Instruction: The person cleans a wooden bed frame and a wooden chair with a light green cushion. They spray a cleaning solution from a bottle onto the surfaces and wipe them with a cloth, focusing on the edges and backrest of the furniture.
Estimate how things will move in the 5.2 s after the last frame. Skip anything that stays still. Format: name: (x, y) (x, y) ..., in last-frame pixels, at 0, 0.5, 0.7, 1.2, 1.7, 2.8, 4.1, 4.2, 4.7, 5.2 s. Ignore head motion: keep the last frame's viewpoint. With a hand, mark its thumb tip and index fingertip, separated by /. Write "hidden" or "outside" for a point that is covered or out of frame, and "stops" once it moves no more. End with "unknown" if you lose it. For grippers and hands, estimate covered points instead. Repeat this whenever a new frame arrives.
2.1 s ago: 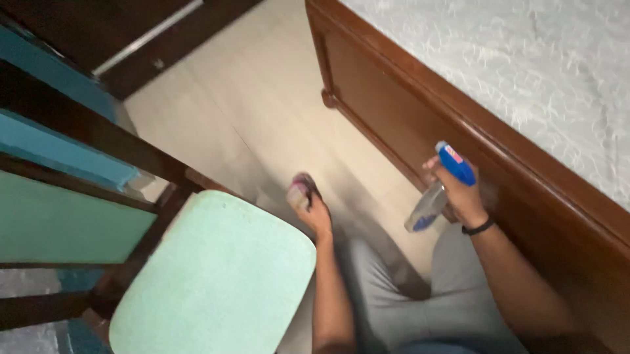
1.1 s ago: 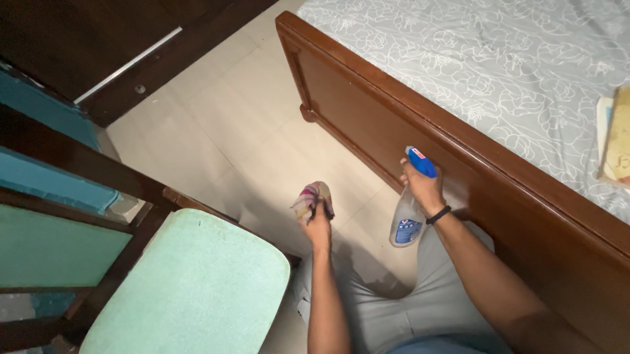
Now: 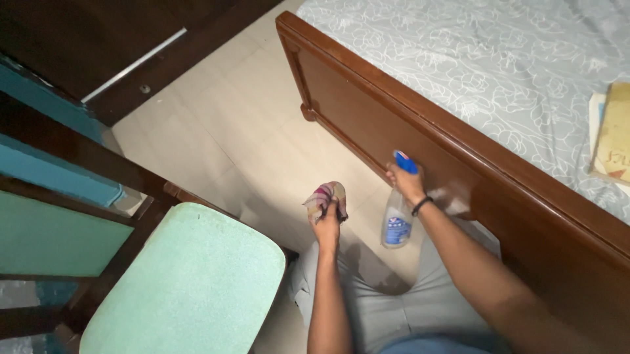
clear spray bottle with blue nozzle: (400, 204) (404, 164) (413, 159) (473, 74) (477, 52) (478, 61) stops
pink striped cloth: (327, 201) (319, 197) (321, 196) (324, 184) (329, 141) (314, 40) (348, 69) (358, 74) (348, 63) (364, 81)
left hand: (334, 198)/(329, 194) (327, 194)/(325, 190) (329, 194)/(326, 188) (332, 180)/(328, 172) (335, 136)/(332, 133) (326, 46)/(312, 27) (362, 73)/(348, 60) (374, 82)/(358, 69) (365, 66)/(353, 57) (381, 87)/(363, 74)
right hand: (389, 164)/(390, 165) (388, 121)/(390, 124) (393, 113)/(393, 116) (458, 13)/(460, 20) (426, 13)/(453, 1) (331, 47)/(328, 36) (386, 54)/(373, 63) (387, 52)/(375, 62) (382, 49)/(369, 59) (382, 43)/(368, 59)

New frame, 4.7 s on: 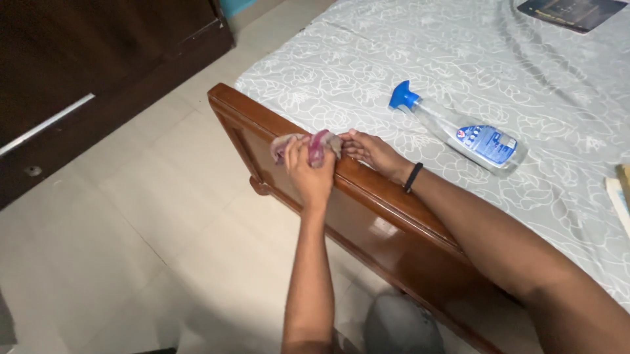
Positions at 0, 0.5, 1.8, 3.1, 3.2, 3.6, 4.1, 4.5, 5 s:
pink striped cloth: (309, 148) (333, 170) (249, 131) (275, 152) (248, 131) (258, 132) (231, 102) (237, 115) (258, 163)
left hand: (332, 151)/(314, 140) (358, 178)/(331, 162) (262, 134)/(239, 122) (285, 158)/(262, 142) (256, 138)/(238, 128) (270, 142)/(246, 126) (244, 102)/(231, 94) (247, 116)/(228, 107) (264, 167)/(246, 157)
right hand: (352, 129)/(333, 138) (354, 127)/(333, 140) (264, 112)/(260, 106) (262, 105)/(256, 108) (265, 104)/(258, 108) (261, 101)/(255, 106) (261, 105)/(260, 104) (261, 114)/(261, 108) (245, 130)/(245, 117)

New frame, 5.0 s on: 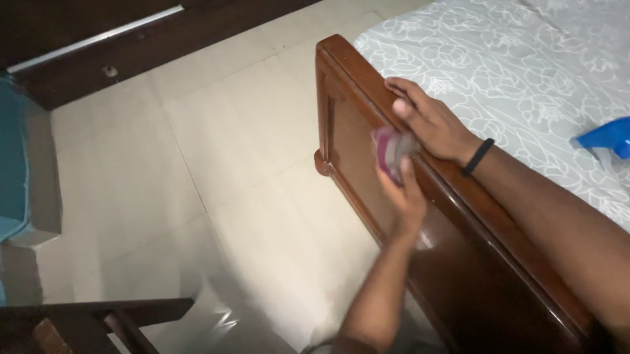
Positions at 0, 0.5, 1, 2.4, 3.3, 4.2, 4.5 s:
pink striped cloth: (393, 149) (355, 127) (362, 140) (375, 161) (539, 255) (533, 272) outside
left hand: (403, 158)/(376, 135) (363, 133)/(350, 124) (366, 144)/(353, 142) (380, 172)/(365, 162) (548, 282)/(532, 246) (533, 300)/(525, 259) outside/(617, 350)
right hand: (401, 103)/(389, 81) (380, 130)/(371, 109) (388, 128)/(375, 115) (386, 126)/(376, 117) (606, 221)/(562, 198) (588, 198)/(544, 192) (584, 202)/(542, 196)

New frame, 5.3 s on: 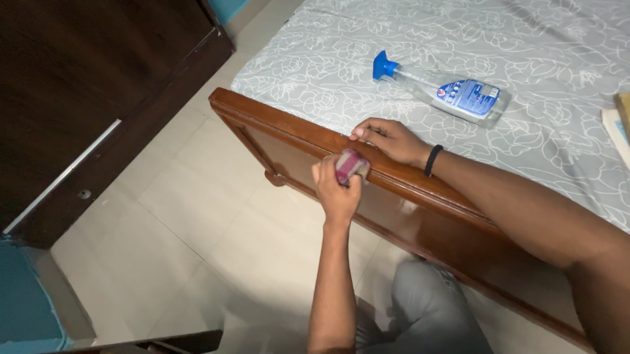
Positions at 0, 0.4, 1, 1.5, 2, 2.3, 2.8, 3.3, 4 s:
pink striped cloth: (349, 166) (426, 210) (432, 213) (420, 204) (366, 175) (394, 187) (417, 188) (377, 148) (371, 151)
left hand: (356, 174)/(345, 157) (433, 220)/(431, 202) (437, 223)/(434, 199) (426, 215)/(419, 196) (370, 181)/(355, 163) (399, 198)/(389, 178) (423, 196)/(405, 170) (380, 153)/(370, 140) (373, 156)/(361, 145)
right hand: (361, 133)/(354, 136) (362, 132)/(354, 137) (363, 131)/(354, 136) (365, 129)/(357, 135) (366, 128)/(356, 135) (370, 121)/(357, 135) (375, 113)/(358, 129) (390, 93)/(377, 96) (388, 97)/(380, 99)

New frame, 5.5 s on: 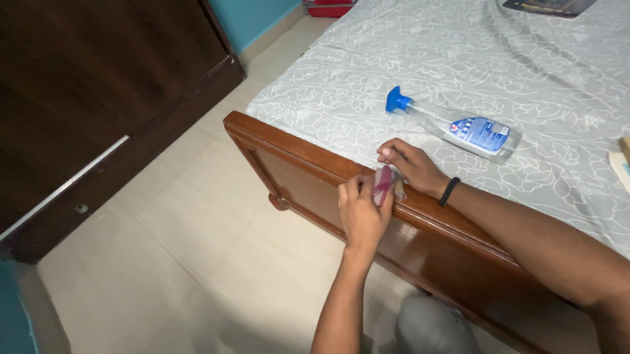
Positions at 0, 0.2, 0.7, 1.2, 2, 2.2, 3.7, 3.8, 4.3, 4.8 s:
pink striped cloth: (385, 185) (357, 160) (284, 115) (280, 97) (266, 102) (236, 92) (294, 106) (291, 107) (291, 106) (296, 104)
left hand: (389, 189)/(375, 176) (361, 165)/(350, 156) (293, 116)/(278, 112) (287, 99)/(275, 97) (271, 112)/(261, 93) (239, 95)/(230, 87) (300, 111)/(290, 93) (298, 114)/(288, 99) (298, 113)/(288, 98) (303, 111)/(289, 99)
right hand: (387, 151)/(381, 155) (385, 154)/(377, 158) (381, 173)/(372, 157) (336, 130)/(338, 128) (280, 101)/(280, 101) (283, 107)/(282, 105) (310, 129)/(306, 114) (311, 136)/(308, 118) (314, 137)/(306, 114) (310, 130)/(311, 109)

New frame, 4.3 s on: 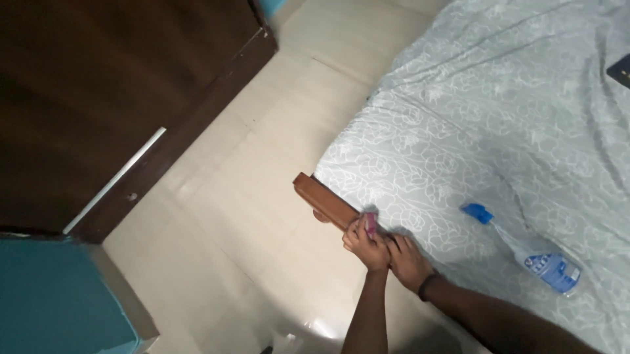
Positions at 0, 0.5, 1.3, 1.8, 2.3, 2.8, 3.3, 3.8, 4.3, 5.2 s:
clear spray bottle with blue nozzle: (528, 254) (528, 254) (545, 296) outside outside outside outside outside outside outside
pink striped cloth: (368, 225) (373, 222) (526, 344) outside outside outside outside outside outside outside
left hand: (374, 234)/(365, 216) (379, 230)/(366, 217) outside/(523, 332) outside outside outside outside outside outside outside
right hand: (390, 265)/(384, 240) (389, 264)/(390, 240) (557, 343)/(571, 304) outside unknown

